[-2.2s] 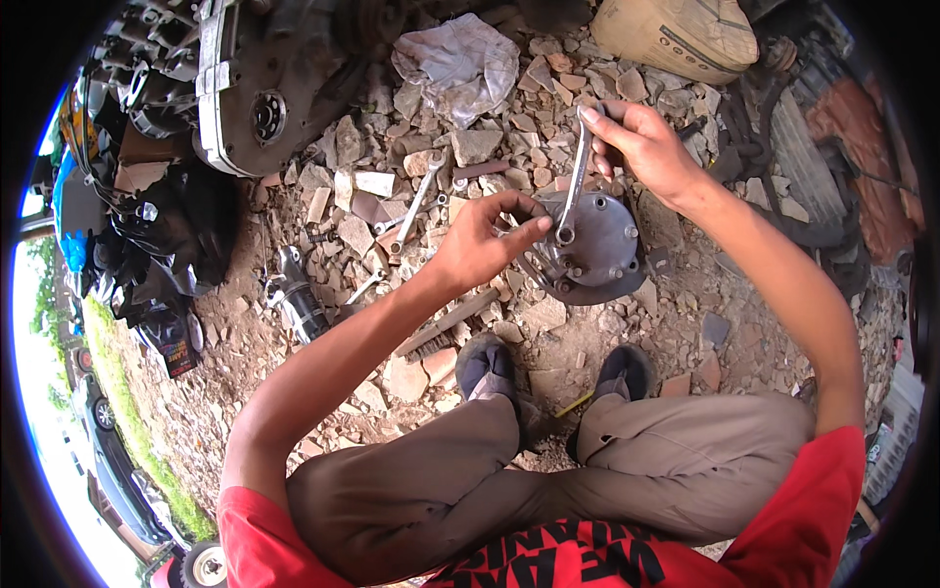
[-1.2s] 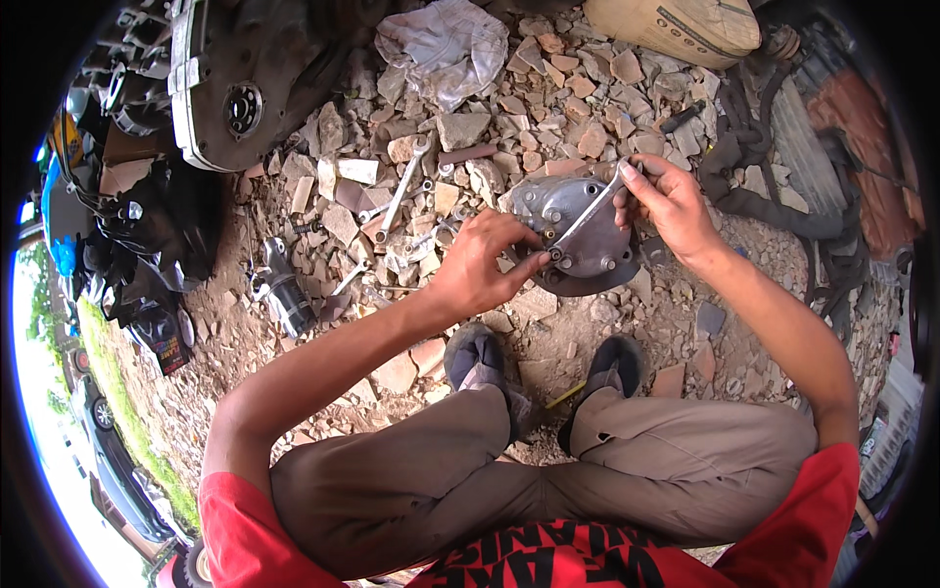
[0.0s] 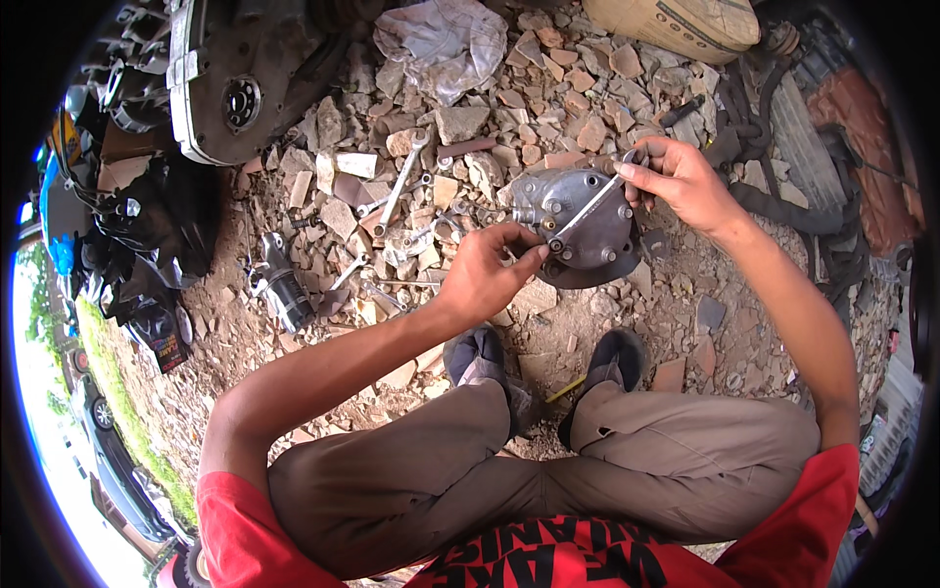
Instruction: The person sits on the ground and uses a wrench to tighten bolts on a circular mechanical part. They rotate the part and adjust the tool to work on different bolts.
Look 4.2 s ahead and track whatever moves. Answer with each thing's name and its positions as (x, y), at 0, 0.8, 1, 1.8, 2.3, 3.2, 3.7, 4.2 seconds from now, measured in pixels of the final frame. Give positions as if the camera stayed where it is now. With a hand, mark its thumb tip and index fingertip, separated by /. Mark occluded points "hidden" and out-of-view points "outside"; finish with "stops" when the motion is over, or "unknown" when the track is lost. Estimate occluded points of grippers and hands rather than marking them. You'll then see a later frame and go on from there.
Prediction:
silver combination wrench: (592, 204) (605, 216) (587, 247) (558, 151) (561, 139) (601, 191) (524, 154) (583, 157)
left hand: (545, 255)/(540, 254) (554, 202)/(550, 193) (559, 204)/(561, 195) (556, 213)/(540, 208) (552, 193)/(543, 184) (564, 210)/(551, 199) (558, 208)/(546, 203) (542, 186)/(533, 174)
right hand: (622, 169)/(625, 170) (643, 222)/(642, 230) (612, 281)/(621, 289) (554, 91)/(558, 111) (574, 81)/(578, 105) (638, 172)/(638, 176) (491, 106)/(490, 113) (637, 134)/(635, 153)

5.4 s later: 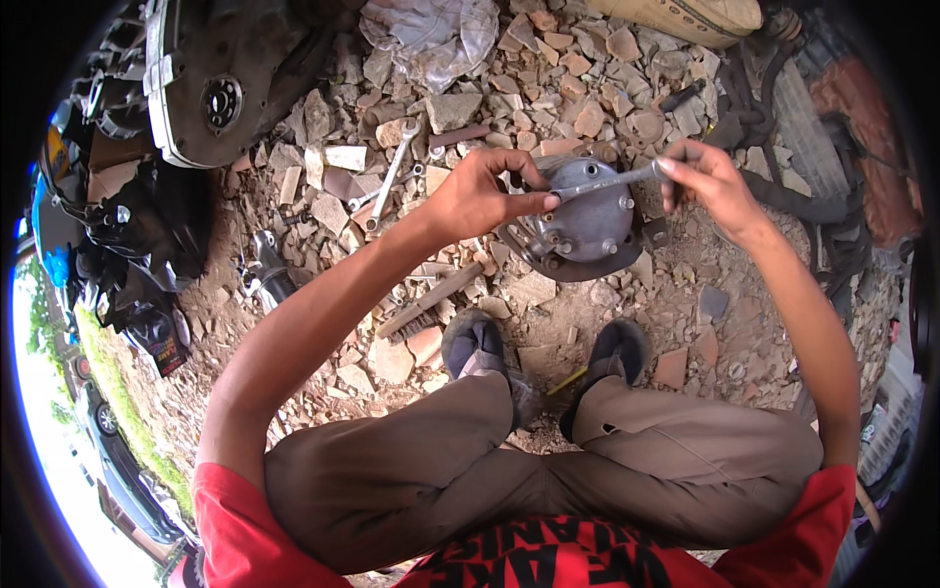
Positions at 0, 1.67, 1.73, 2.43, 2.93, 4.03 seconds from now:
silver combination wrench: (607, 182) (600, 222) (600, 223) (593, 157) (516, 125) (605, 223)
right hand: (662, 161)/(659, 171) (643, 250)/(649, 250) (645, 252)/(651, 252) (630, 117)/(631, 133) (476, 64)/(482, 78) (644, 241)/(646, 243)

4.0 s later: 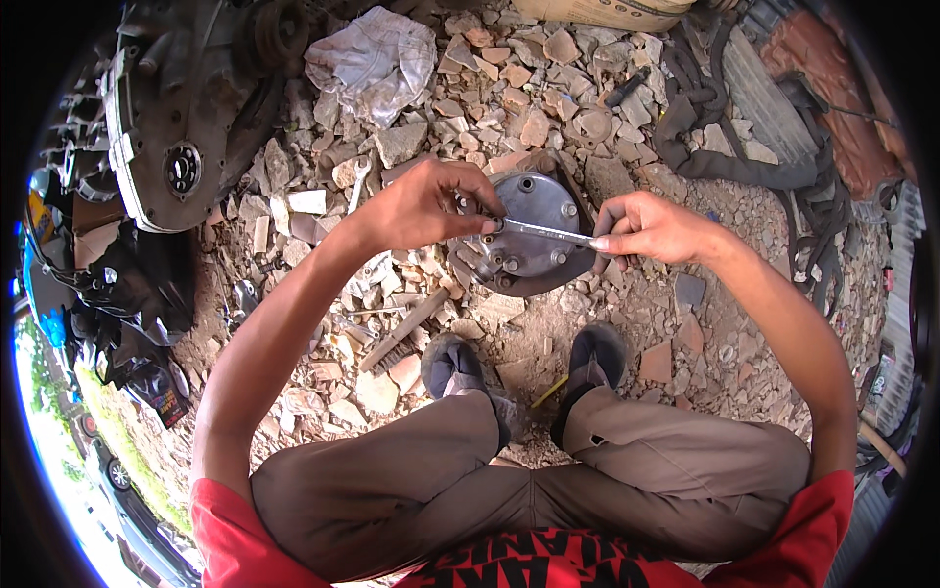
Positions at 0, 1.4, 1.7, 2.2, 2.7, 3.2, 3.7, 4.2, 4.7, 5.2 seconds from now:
silver combination wrench: (552, 234) (474, 158) (546, 174) (541, 235) (526, 171) (467, 164) (559, 213) (551, 218) (540, 189) (444, 181)
left hand: (488, 226)/(498, 210) (456, 204)/(451, 195) (482, 220)/(489, 196) (486, 227)/(486, 217) (496, 225)/(482, 216) (491, 229)/(482, 226) (487, 218)/(480, 213) (496, 221)/(482, 214) (493, 224)/(484, 215) (495, 234)/(477, 225)
right hand: (596, 245)/(600, 246) (470, 100)/(480, 130) (591, 130)/(582, 154) (582, 246)/(584, 247) (539, 121)/(548, 135) (437, 150)/(452, 154) (581, 205)/(578, 206) (581, 218)/(563, 214) (571, 157)/(576, 166) (388, 158)/(413, 166)

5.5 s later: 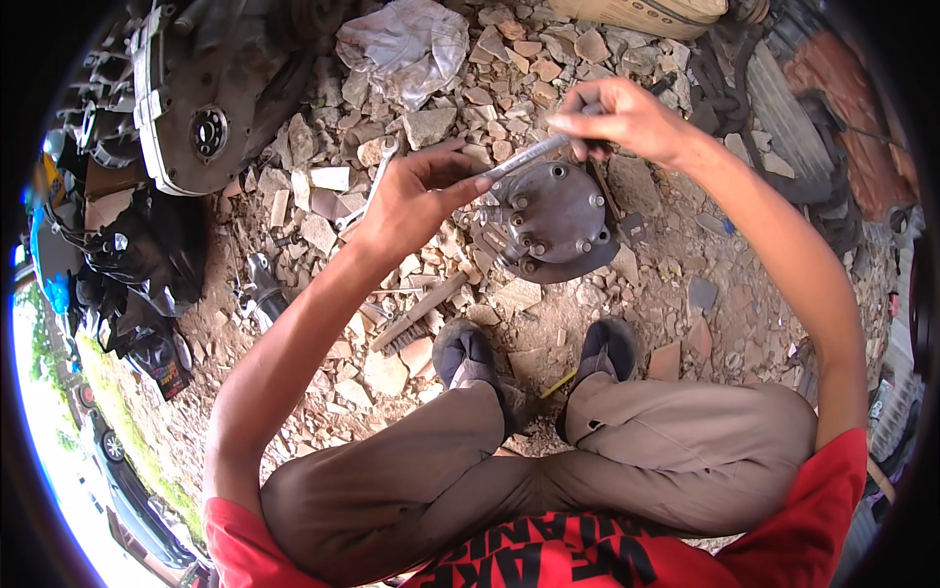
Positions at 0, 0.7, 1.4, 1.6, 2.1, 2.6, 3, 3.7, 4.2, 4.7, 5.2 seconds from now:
silver combination wrench: (533, 151) (570, 193) (541, 153) (569, 225) (575, 218) (506, 128) (552, 159) (574, 191) (497, 141) (515, 139) (518, 99)
left hand: (495, 191)/(489, 182) (526, 207)/(516, 195) (492, 194)/(478, 172) (515, 202)/(510, 187) (526, 204)/(514, 187) (523, 201)/(502, 194) (489, 172)/(482, 157) (532, 212)/(518, 198) (505, 188)/(502, 196) (493, 215)/(503, 192) (515, 214)/(528, 194)
right hand: (555, 130)/(565, 141) (602, 185)/(604, 189) (578, 124)/(572, 134) (612, 249)/(604, 240) (611, 235)/(612, 232) (469, 72)/(494, 97) (605, 152)/(606, 165) (612, 180)/(625, 189) (460, 95)/(467, 98) (494, 76)/(508, 104) (489, 39)/(511, 70)

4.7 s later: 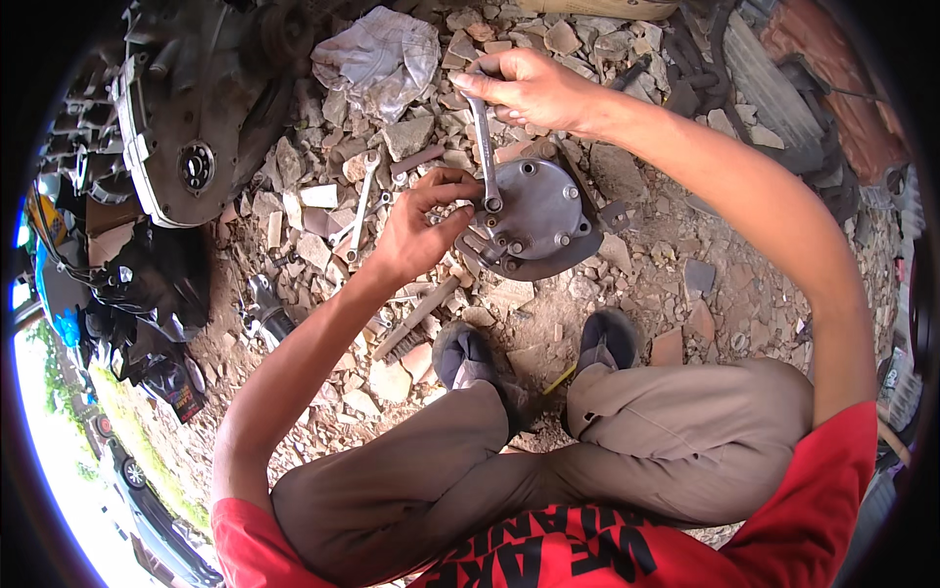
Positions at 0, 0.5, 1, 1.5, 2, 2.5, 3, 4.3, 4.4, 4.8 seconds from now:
silver combination wrench: (483, 140) (486, 99) (614, 150) (599, 167) (596, 166) (593, 164) stops
left hand: (471, 216)/(480, 194) (493, 213)/(504, 192) (501, 214)/(514, 195) (495, 211)/(504, 196) (501, 207)/(505, 198) (502, 198)/(506, 191) (499, 207)/(505, 195) (502, 205)/(506, 190) (501, 218)/(507, 192) (503, 211)/(502, 198)
right hand: (454, 80)/(473, 106) (449, 44)/(476, 71) (533, 120)/(552, 137) (531, 124)/(553, 141) (538, 124)/(556, 135) (537, 122)/(558, 136) (536, 121)/(559, 137) (536, 124)/(553, 133) stops

